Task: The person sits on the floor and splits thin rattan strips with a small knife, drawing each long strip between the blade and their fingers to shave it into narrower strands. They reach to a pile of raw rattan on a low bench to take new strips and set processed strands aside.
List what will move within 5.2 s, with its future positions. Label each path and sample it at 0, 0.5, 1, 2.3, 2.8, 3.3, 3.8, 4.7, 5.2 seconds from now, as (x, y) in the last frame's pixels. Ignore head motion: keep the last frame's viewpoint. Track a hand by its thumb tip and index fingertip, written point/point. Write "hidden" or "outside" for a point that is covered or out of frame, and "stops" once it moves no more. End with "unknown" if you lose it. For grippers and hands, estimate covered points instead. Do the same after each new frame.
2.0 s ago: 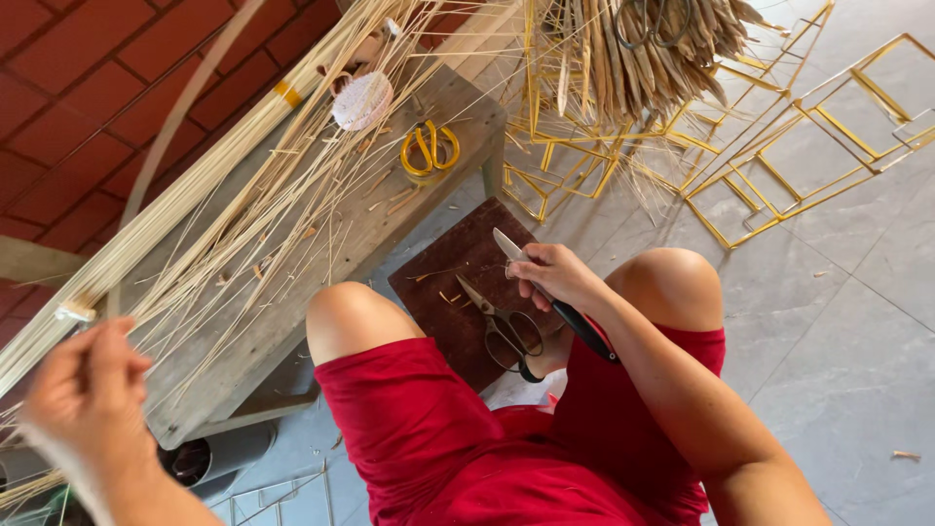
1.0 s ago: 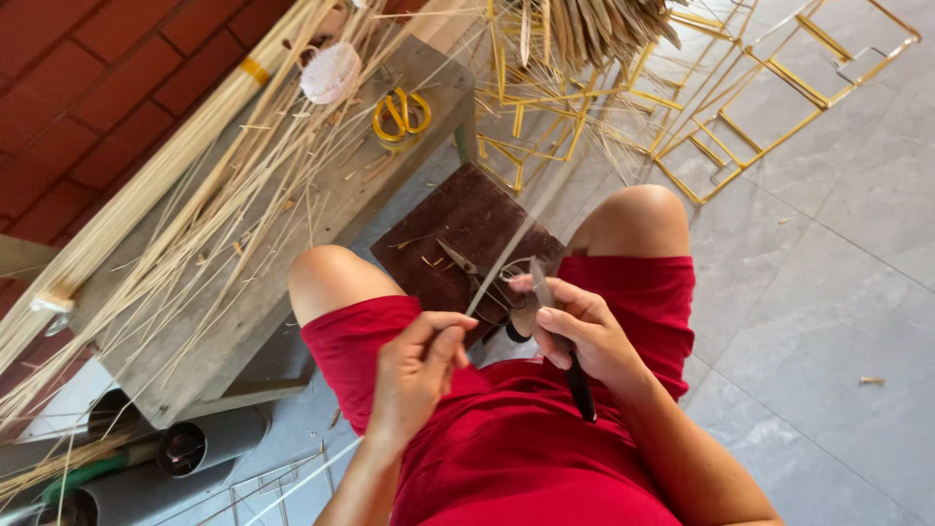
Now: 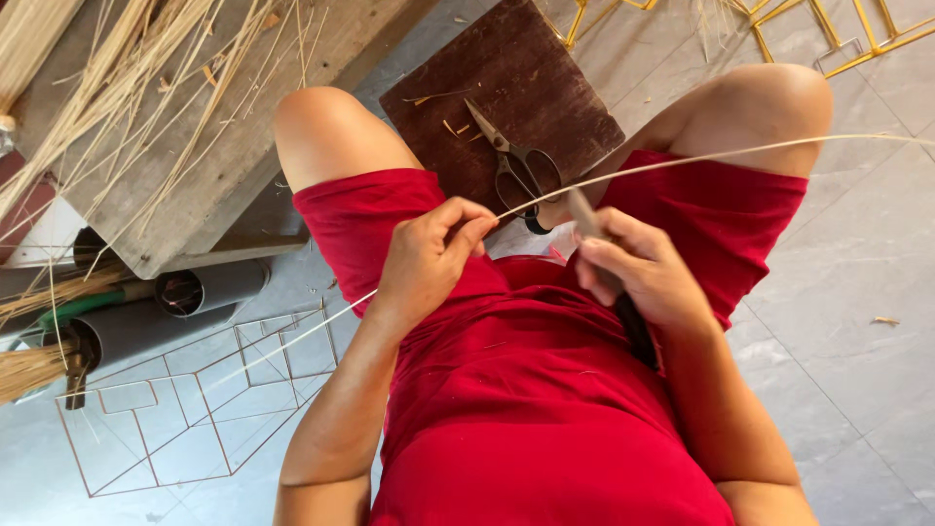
small black-handled knife: (612, 278) (600, 286) (584, 289) (733, 263) (571, 284) (591, 266) (575, 303) (554, 325) (586, 290)
long thin rattan strip: (519, 209) (556, 228) (584, 224) (449, 243) (536, 206) (543, 206) (539, 192) (545, 197) (549, 196)
left hand: (484, 222)/(489, 219) (523, 222)/(529, 202) (546, 225)/(557, 229) (312, 315)/(327, 296) (464, 252)/(476, 240) (436, 271)/(446, 271) (450, 263)/(461, 270) (460, 271)/(471, 278) (462, 272)/(475, 283)
right hand: (587, 240)/(575, 226) (581, 250)/(551, 199) (563, 267)/(541, 208) (740, 191)/(731, 167) (548, 254)/(532, 208) (576, 233)/(560, 185) (556, 275)/(555, 212) (534, 309)/(510, 271) (575, 241)/(553, 195)

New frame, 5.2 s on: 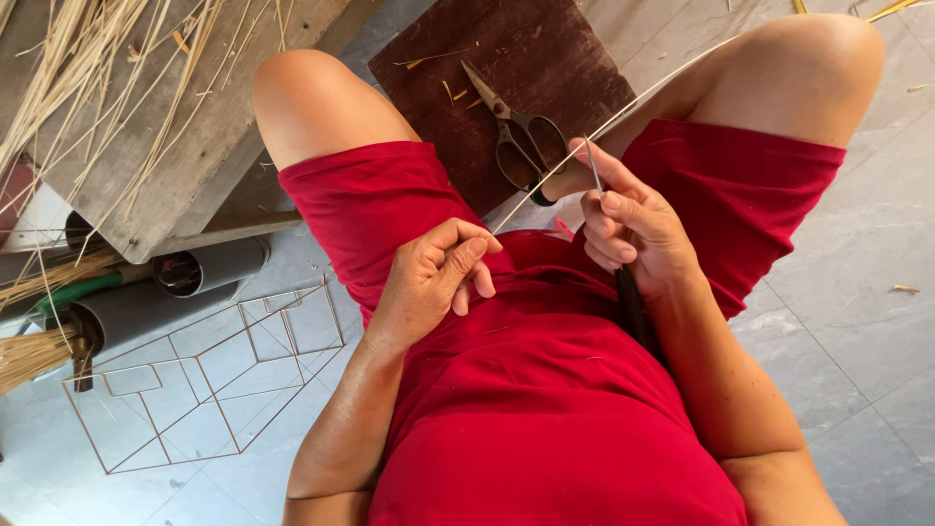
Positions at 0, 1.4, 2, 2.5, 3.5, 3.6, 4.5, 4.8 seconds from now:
small black-handled knife: (619, 257) (561, 327) (576, 282) (625, 246) (604, 258) (581, 269) (579, 271) (603, 259)
long thin rattan strip: (577, 149) (672, 86) (622, 126) (577, 189) (554, 206) (558, 200) (557, 201) (547, 207)
left hand: (478, 239)/(493, 252) (480, 238)/(496, 251) (483, 250)/(495, 264) (423, 273)/(436, 285) (419, 252)/(434, 221) (480, 248)/(495, 221) (461, 264)/(478, 260) (460, 261)/(472, 256)
right hand: (608, 200)/(581, 149) (531, 320)/(496, 274) (543, 248)/(522, 205) (608, 196)/(601, 166) (587, 218)/(583, 183) (560, 232)/(553, 199) (558, 235)/(546, 203) (584, 218)/(575, 185)

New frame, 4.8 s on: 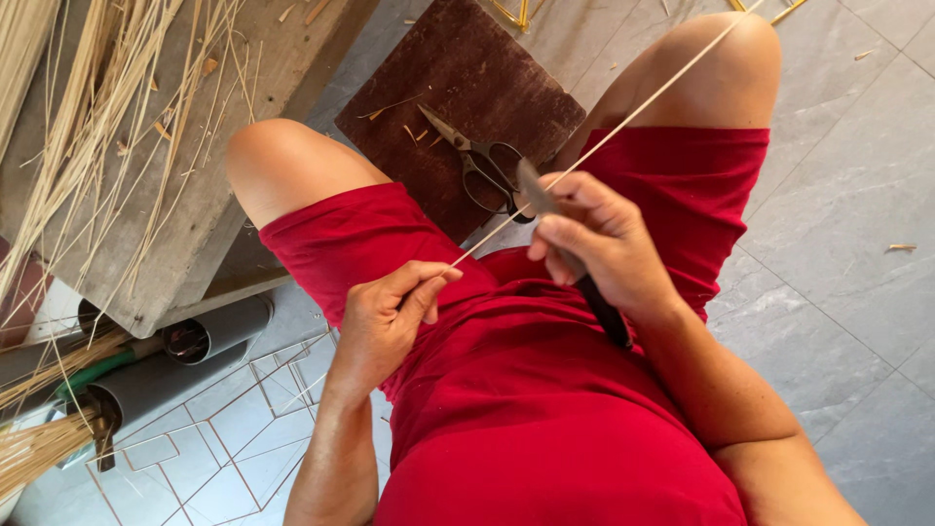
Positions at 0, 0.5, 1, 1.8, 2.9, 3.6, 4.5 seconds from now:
small black-handled knife: (573, 256) (571, 268) (624, 219) (649, 222) (566, 273) (583, 255) (588, 244)
long thin rattan strip: (513, 216) (517, 227) (524, 209) (563, 189) (549, 196) (524, 219) (522, 226)
left hand: (442, 278)/(453, 273) (445, 286)/(460, 283) (419, 293)/(431, 289) (412, 303)/(426, 296) (446, 286)/(460, 276) (463, 271)/(469, 267) (449, 286)/(454, 281)
right hand: (547, 220)/(536, 193) (546, 233)/(526, 197) (612, 172)/(597, 146) (638, 161)/(619, 140) (533, 242)/(511, 219) (560, 220)/(540, 197) (565, 205)/(548, 194)

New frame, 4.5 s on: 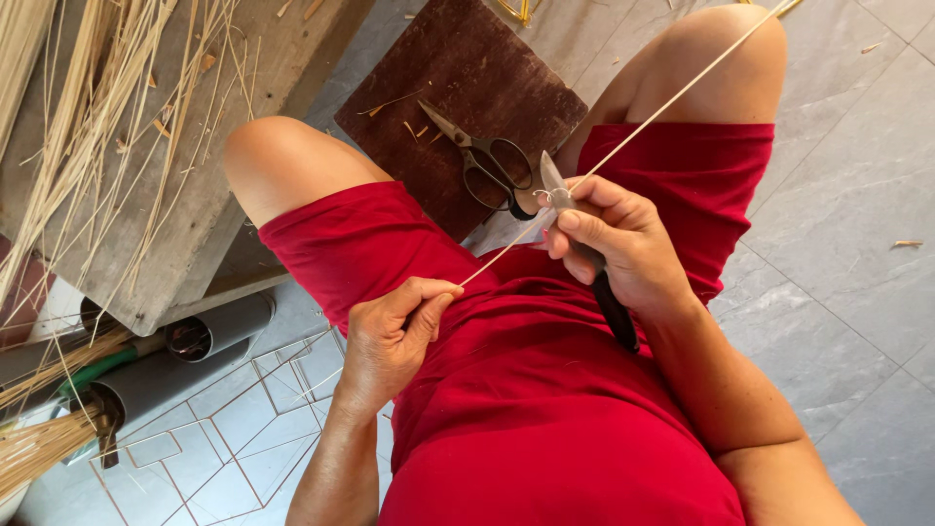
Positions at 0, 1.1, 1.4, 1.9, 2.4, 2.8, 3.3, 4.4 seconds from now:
small black-handled knife: (589, 253) (643, 215) (598, 236) (564, 264) (643, 212) (571, 249) (558, 257) (543, 269)
long thin rattan strip: (522, 234) (509, 223) (512, 221) (508, 224) (508, 217) (500, 218) (495, 229) (488, 226)
left hand: (448, 294)/(454, 289) (366, 313)/(374, 306) (425, 286)/(439, 278) (454, 271)/(456, 265) (409, 283)/(415, 278) (402, 290)/(408, 284) (424, 288)/(435, 281) (417, 287)/(425, 281)
right hand: (566, 214)/(549, 202) (639, 163)/(630, 146) (578, 194)/(561, 167) (536, 226)/(518, 203) (628, 161)/(609, 134) (545, 213)/(529, 193) (534, 225)/(517, 206) (513, 240)/(495, 212)

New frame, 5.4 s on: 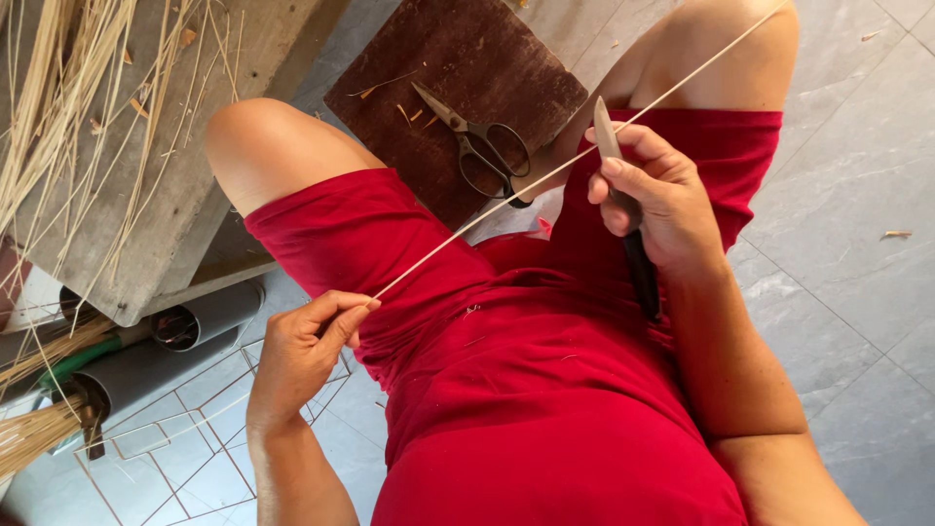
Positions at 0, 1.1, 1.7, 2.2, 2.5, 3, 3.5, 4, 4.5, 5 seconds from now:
small black-handled knife: (625, 212) (618, 216) (551, 267) (573, 248) (555, 257) (612, 221) (554, 273) (605, 233) (561, 266) (606, 238)
long thin rattan strip: (475, 222) (490, 229) (486, 232) (485, 233) (482, 229) (486, 242) (490, 238) (482, 237) (485, 241) (477, 240)
left hand: (366, 308)/(377, 302) (436, 272)/(445, 262) (455, 264)/(461, 249) (434, 281)/(439, 267) (443, 272)/(446, 260) (437, 281)/(453, 275) (472, 255)/(478, 240) (437, 270)/(443, 258) (444, 276)/(452, 267) (426, 279)/(434, 272)
right hand: (607, 161)/(592, 137) (599, 167)/(582, 134) (519, 231)/(501, 209) (549, 209)/(529, 186) (526, 223)/(511, 202) (596, 179)/(581, 152) (525, 243)/(503, 218) (583, 187)/(564, 169) (538, 227)/(521, 212) (587, 196)/(570, 159)

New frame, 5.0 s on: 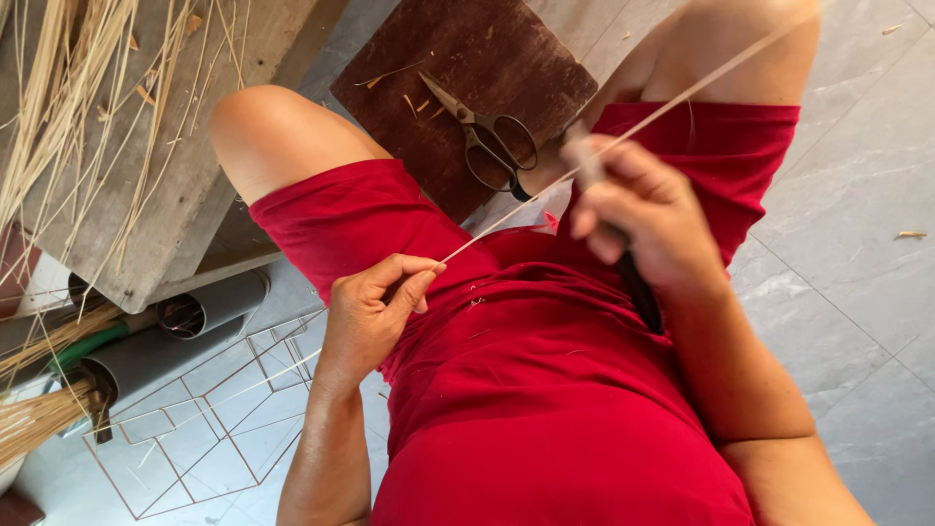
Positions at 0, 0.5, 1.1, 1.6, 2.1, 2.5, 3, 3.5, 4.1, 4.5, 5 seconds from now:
small black-handled knife: (614, 234) (657, 198) (598, 231) (643, 215) (657, 205) (608, 268) (564, 272) (619, 229) (639, 217) (555, 268) (645, 209)
left hand: (430, 272)/(438, 265) (419, 277)/(428, 272) (421, 278)/(433, 274) (414, 280)/(426, 276) (418, 274)/(431, 272) (431, 269)/(443, 269) (459, 268)/(475, 269) (436, 275)/(451, 279) (426, 281)/(441, 282) (462, 260)/(469, 255) (433, 277)/(444, 275)
right hand: (595, 190)/(579, 152) (651, 145)/(634, 117) (575, 194)/(556, 171) (632, 164)/(625, 109) (674, 146)/(697, 81) (575, 244)/(558, 192) (536, 245)/(513, 210) (596, 188)/(577, 161) (622, 166)/(606, 140) (526, 241)/(503, 217) (630, 157)/(613, 126)

